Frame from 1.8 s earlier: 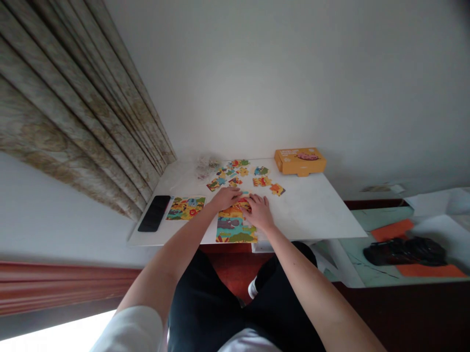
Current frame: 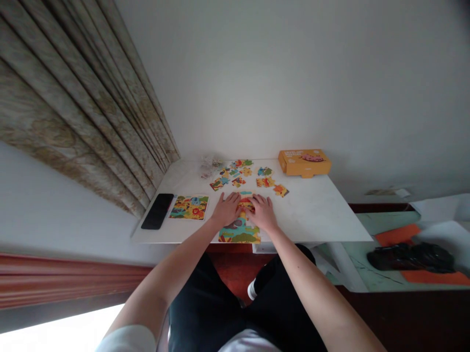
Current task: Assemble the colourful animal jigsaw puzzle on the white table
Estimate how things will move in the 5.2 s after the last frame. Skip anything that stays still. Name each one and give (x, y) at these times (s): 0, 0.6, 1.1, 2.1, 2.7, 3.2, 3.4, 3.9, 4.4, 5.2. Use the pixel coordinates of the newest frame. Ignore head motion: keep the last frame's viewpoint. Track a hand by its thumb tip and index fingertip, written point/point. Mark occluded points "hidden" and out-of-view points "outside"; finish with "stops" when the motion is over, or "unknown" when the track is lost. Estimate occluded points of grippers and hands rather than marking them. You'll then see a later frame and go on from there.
teal and white puzzle piece: (234, 173) (234, 173) (234, 173) (234, 173) (234, 173) (235, 173) (235, 173) (235, 174) (253, 175) (274, 200)
left hand: (241, 207)/(243, 198) (244, 211)/(246, 201) (237, 229)/(239, 213) (241, 223)/(242, 211) (238, 225)/(243, 215) (239, 223)/(241, 214) (239, 223)/(241, 215) (238, 224)/(241, 215) (238, 222)/(240, 214) (259, 211)/(261, 202)
right hand: (246, 207)/(246, 200) (249, 207)/(247, 199) (248, 205)/(248, 200) (253, 203)/(252, 204) (266, 202)/(265, 203) (235, 179)/(236, 174) (233, 177)/(234, 170) (232, 179)/(234, 173) (247, 176)/(251, 172) (272, 200)/(274, 194)

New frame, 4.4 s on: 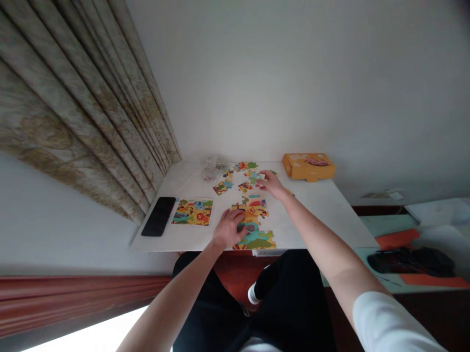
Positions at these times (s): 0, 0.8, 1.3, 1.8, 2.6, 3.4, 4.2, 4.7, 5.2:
teal and white puzzle piece: (261, 179) (283, 205) (280, 208) (280, 208) (279, 207) hidden hidden hidden (291, 194)
blue elephant-top puzzle piece: (268, 175) (268, 175) (268, 175) (268, 175) (268, 175) (268, 175) (267, 178) (273, 185) (267, 204)
left hand: (244, 227)/(247, 219) (266, 216)/(267, 206) (260, 217)/(260, 207) (258, 219)/(258, 209) (258, 220)/(259, 208) (257, 220)/(259, 210) (257, 222)/(260, 211) (256, 221)/(259, 211) (256, 212)/(258, 208)
right hand: (254, 180)/(257, 176) (280, 205)/(281, 198) (278, 207)/(280, 202) (278, 207)/(279, 201) (279, 204)/(279, 200) (267, 181)/(266, 174) (257, 170)/(264, 168) (270, 177)/(273, 174) (269, 197)/(268, 198)

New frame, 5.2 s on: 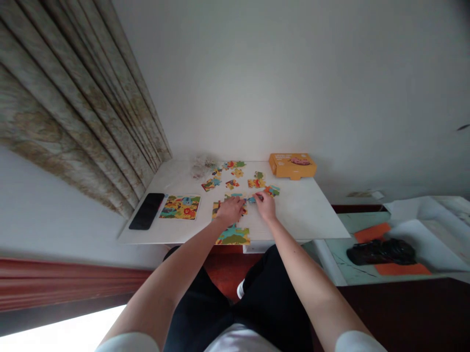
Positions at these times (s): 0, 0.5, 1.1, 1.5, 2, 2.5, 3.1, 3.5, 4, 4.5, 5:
teal and white puzzle piece: (275, 191) (275, 191) (275, 191) (275, 191) (275, 191) (275, 190) (271, 201) (274, 202) (263, 205) (256, 205) (262, 206)
left hand: (241, 207)/(243, 204) (241, 206)/(244, 204) (244, 203)/(245, 200) (245, 203)/(245, 200) (235, 214)/(237, 204) (232, 219)/(234, 208) (230, 217)/(233, 209) (229, 217)/(232, 209) (232, 216)/(235, 210) (241, 217)/(244, 210) (240, 216)/(244, 210)
right hand: (253, 194)/(253, 195) (252, 197)/(251, 192) (252, 198)/(250, 195) (251, 199)/(248, 196) (259, 195)/(255, 193) (272, 195)/(275, 185) (274, 200)/(275, 198) (277, 202)/(280, 198) (266, 203)/(268, 199) (257, 209)/(258, 201) (265, 206)/(265, 201)

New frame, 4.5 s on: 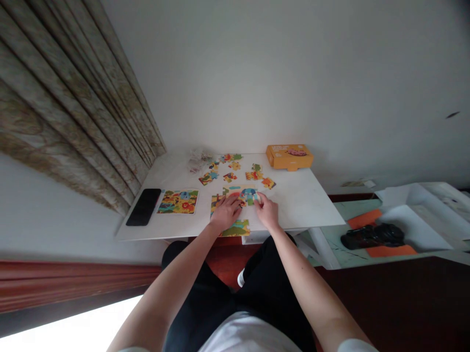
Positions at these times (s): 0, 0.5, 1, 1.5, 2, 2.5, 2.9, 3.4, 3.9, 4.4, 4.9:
teal and white puzzle piece: (254, 198) (261, 198) (274, 187) stops
light blue and yellow puzzle piece: (213, 175) (213, 175) (213, 175) (213, 175) (215, 172) (236, 182) (248, 195) (252, 199) (250, 199) stops
left hand: (240, 209)/(243, 202) (239, 209)/(243, 203) (230, 200)/(234, 195) (215, 179)/(213, 169) (216, 168)/(215, 167) (230, 178)/(228, 179) (241, 195)/(239, 198) (237, 205)/(242, 198) (240, 208)/(244, 201) stops
right hand: (255, 201)/(256, 194) (263, 198)/(263, 194) (278, 186)/(277, 183) (276, 186)/(278, 184) (276, 186)/(278, 184) (279, 185)/(279, 183) (256, 196)/(255, 193) (257, 197)/(258, 194) (253, 199)/(252, 195) (251, 204)/(247, 199) (251, 205)/(247, 199)

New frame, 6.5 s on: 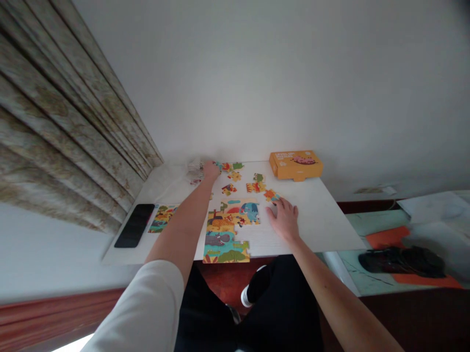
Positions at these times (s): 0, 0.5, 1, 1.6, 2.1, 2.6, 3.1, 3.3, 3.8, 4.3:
blue and grey puzzle piece: hidden (241, 193) (257, 214) (264, 217) (273, 217) (265, 217) (263, 218) (263, 218) (262, 215) (261, 209)
partly assembled animal jigsaw: (227, 236) (227, 236) (227, 236) (227, 236) (227, 236) (227, 236) (227, 236) (227, 236) (229, 235) (231, 226)
right hand: (269, 208)/(271, 203) (265, 212)/(268, 202) (261, 223)/(257, 207) (260, 219)/(261, 206) (271, 222)/(270, 214) (266, 224)/(263, 215) (258, 226)/(254, 215) (258, 227)/(254, 215) (258, 225)/(254, 217) (258, 217)/(255, 211)

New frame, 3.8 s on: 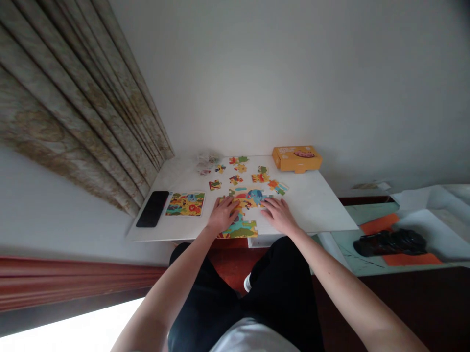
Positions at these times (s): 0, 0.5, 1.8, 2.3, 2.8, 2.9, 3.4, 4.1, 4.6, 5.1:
yellow and navy puzzle piece: (220, 169) (220, 169) (225, 171) (245, 200) (253, 206) (252, 208) (253, 206) stops
left hand: (236, 211)/(239, 203) (238, 204)/(240, 198) (225, 172)/(223, 164) (246, 207)/(247, 195) (249, 211)/(259, 196) (249, 209)/(256, 195) (245, 218)/(246, 208) (243, 216)/(245, 210) (243, 216)/(245, 211) (244, 218)/(249, 214)
right hand: (263, 210)/(259, 204) (263, 203)/(260, 198) (265, 199)/(265, 196) (263, 204)/(262, 201) (251, 211)/(250, 208) (251, 210)/(251, 206) (254, 206)/(254, 203) (249, 213)/(242, 208) (250, 213)/(242, 208) (251, 216)/(244, 213)

